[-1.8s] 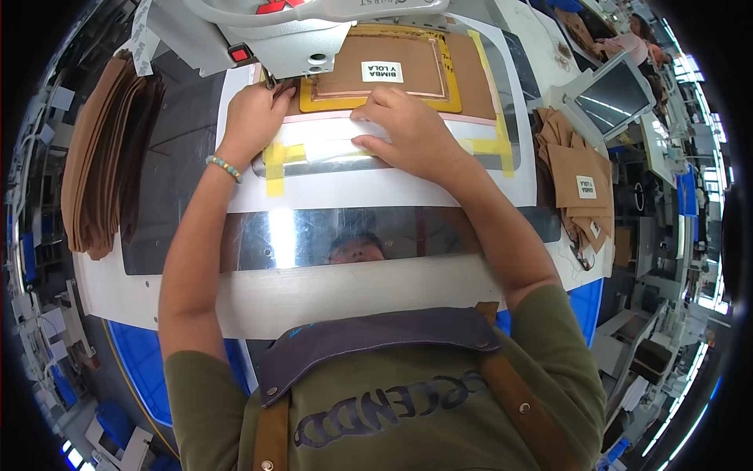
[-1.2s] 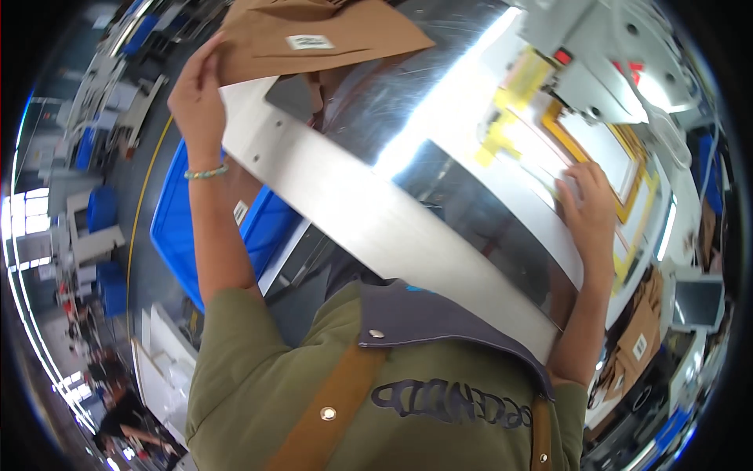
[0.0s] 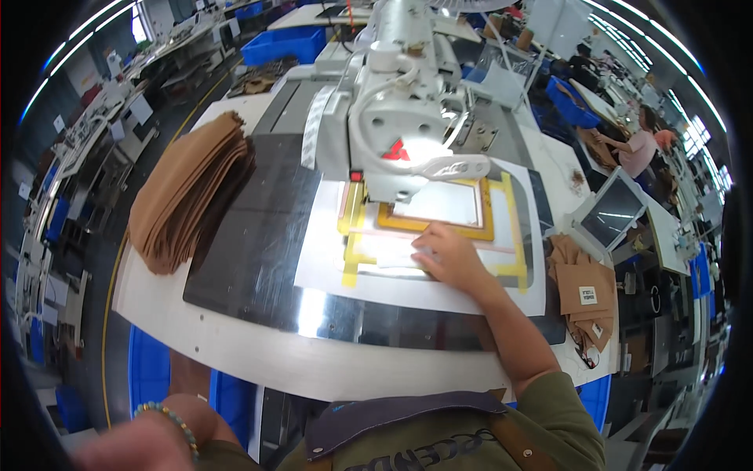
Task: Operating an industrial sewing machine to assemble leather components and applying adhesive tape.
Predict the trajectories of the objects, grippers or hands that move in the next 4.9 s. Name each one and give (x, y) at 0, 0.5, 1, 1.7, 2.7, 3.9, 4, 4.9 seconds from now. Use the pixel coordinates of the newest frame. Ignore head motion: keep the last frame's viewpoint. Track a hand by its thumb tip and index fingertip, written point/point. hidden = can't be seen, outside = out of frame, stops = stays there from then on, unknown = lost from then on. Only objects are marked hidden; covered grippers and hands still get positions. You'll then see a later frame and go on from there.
thin white strip: hidden (403, 255) (406, 252) (400, 249) (414, 218) (429, 214) stops
right hand: (418, 258)/(419, 248) (414, 255)/(418, 250) (413, 248)/(417, 247) (393, 249)/(390, 238) (411, 206)/(407, 204) (471, 220)/(469, 219) (471, 220)/(469, 219) (471, 202)/(470, 208)

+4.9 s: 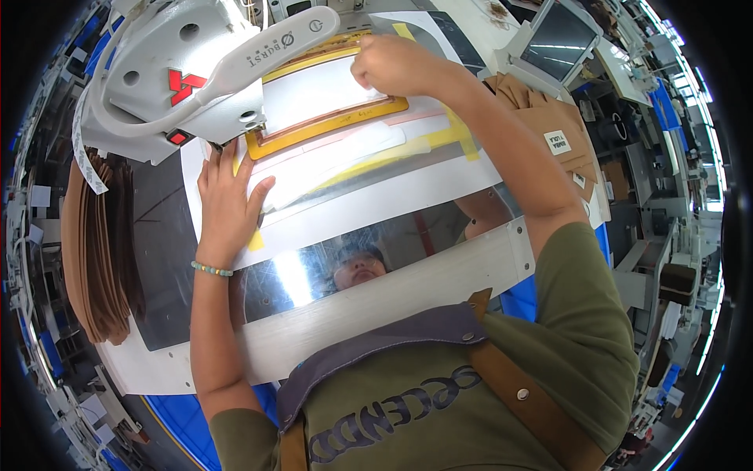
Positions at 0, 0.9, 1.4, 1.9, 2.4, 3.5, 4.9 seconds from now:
large brown fabric panel: (78, 247) (78, 247) (70, 260) (61, 233) (164, 238) (260, 132) (316, 95)
left hand: (266, 179)/(249, 151) (274, 176)/(255, 143) (85, 219)/(79, 212) (52, 226)/(53, 225) (210, 256)/(212, 227) (184, 219)/(185, 202) (230, 195)/(221, 156)
right hand: (365, 74)/(366, 81) (273, 115)/(267, 125) (397, 67)/(383, 68) (395, 73)/(381, 76) (309, 178)/(283, 174) (379, 138)/(376, 136) (438, 129)/(440, 98)

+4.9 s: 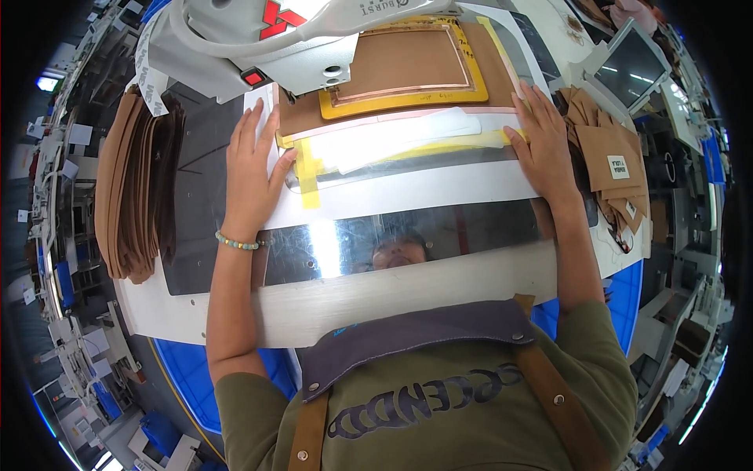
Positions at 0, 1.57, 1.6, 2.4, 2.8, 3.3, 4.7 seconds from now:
large brown fabric panel: (394, 68) (433, 122) stops
small brown pocket piece with white label: (611, 159) (606, 155) (604, 149) (384, 67) (395, 70) (395, 71) (391, 65)
right hand: (509, 128)/(514, 98) (616, 157)/(621, 156) (617, 152)/(623, 151) (392, 64)/(375, 61) (363, 102)/(339, 102) (357, 102)/(333, 106) (360, 93)/(341, 96)

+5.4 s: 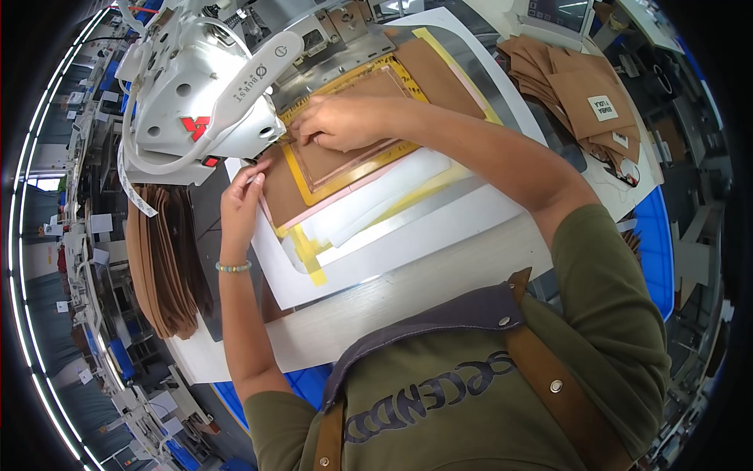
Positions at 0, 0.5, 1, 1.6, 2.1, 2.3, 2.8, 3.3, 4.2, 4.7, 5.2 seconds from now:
small brown pocket piece with white label: (351, 139) (360, 142) (358, 142) (353, 144) (352, 148) (346, 153) (313, 175) (285, 193) (275, 197) (271, 191) (264, 176)
left hand: (261, 177)/(266, 167) (308, 194)/(312, 173) (347, 189)/(343, 151) (357, 181)/(348, 143) (370, 171)/(356, 137) (369, 172)/(356, 140) (362, 176)/(348, 142) (342, 175)/(325, 146) (333, 226)/(334, 190) (335, 218)/(332, 182) (326, 193)/(322, 160)
right hand: (320, 136)/(306, 142) (395, 118)/(383, 113) (422, 116)/(400, 103) (419, 115)/(398, 103) (411, 127)/(388, 113) (406, 130)/(385, 118) (375, 146)/(356, 134) (377, 153)/(357, 139) (366, 192)/(338, 190) (361, 192)/(335, 186) (359, 173)/(329, 170)

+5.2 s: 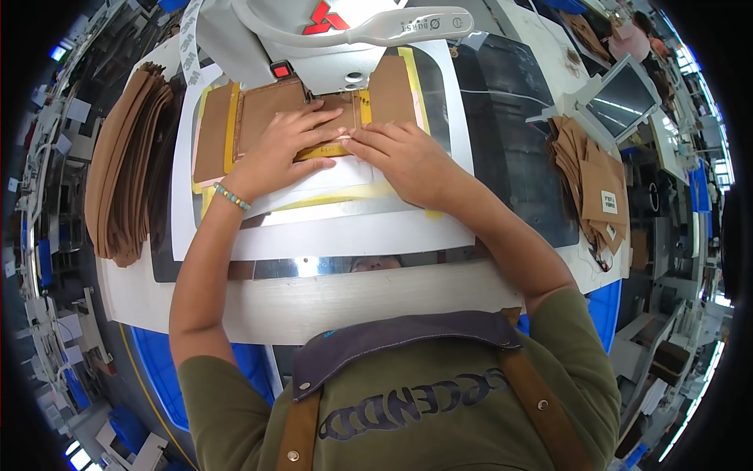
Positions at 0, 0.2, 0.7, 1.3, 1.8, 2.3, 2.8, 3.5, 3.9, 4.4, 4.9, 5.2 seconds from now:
large brown fabric panel: (301, 112) (301, 112) (301, 112) (301, 112) (301, 112) (405, 86) (183, 139) (208, 361) (204, 368) hidden hidden hidden
small brown pocket piece with white label: (295, 115) (297, 103) (297, 93) (294, 99) (294, 99) (294, 99) (185, 132) (210, 358) (207, 364) hidden hidden hidden
thin white strip: (318, 180) (318, 180) (318, 180) (318, 180) (318, 180) (318, 180) (318, 180) (318, 180) (318, 180) (318, 180) (439, 146) (443, 148)
left hand: (333, 165)/(345, 131) (331, 150)/(341, 120) (304, 126)/(307, 102) (204, 134)/(193, 112) (237, 125)/(236, 106) (303, 107)/(303, 97) (126, 175)/(117, 159) (215, 400)/(206, 390) (144, 358)/(134, 354) (393, 190)/(415, 145) (359, 179)/(360, 141) (352, 177)/(361, 144)
right hand: (378, 161)/(351, 144) (385, 149)/(360, 125) (396, 134)/(378, 105) (471, 119)/(457, 101) (405, 173)/(411, 151) (479, 156)/(484, 148) (500, 150)/(502, 149) (540, 138)/(539, 141) (529, 151)/(526, 145) (555, 148)/(547, 141) (480, 158)/(483, 133) (457, 166)/(464, 138)

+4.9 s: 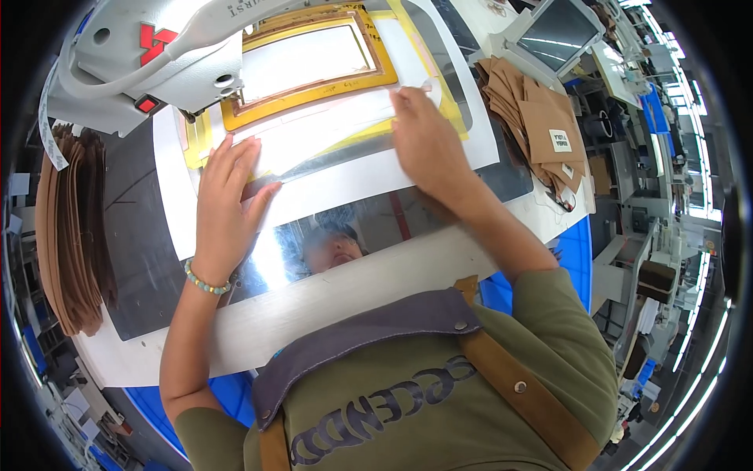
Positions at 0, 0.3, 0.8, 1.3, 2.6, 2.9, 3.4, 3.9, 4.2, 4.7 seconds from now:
thin white strip: (335, 127) (341, 128) (371, 108) (366, 153) (300, 88) (299, 85) (299, 88) (299, 69) (304, 80) (305, 78)
left hand: (270, 183)/(259, 144) (261, 183)/(261, 146) (310, 184)/(312, 125) (312, 179)/(311, 167) (239, 168)/(228, 134) (246, 167)/(230, 130) (249, 165)/(229, 128) (241, 158)/(229, 118) stops
right hand: (395, 123)/(394, 95) (370, 140)/(371, 107) (451, 93)/(438, 80) (434, 133)/(424, 124) (274, 89)/(267, 91) (279, 65)/(274, 67) (269, 92)/(267, 95) (322, 41)/(322, 40) (365, 66)/(364, 66) (365, 68)/(366, 68)

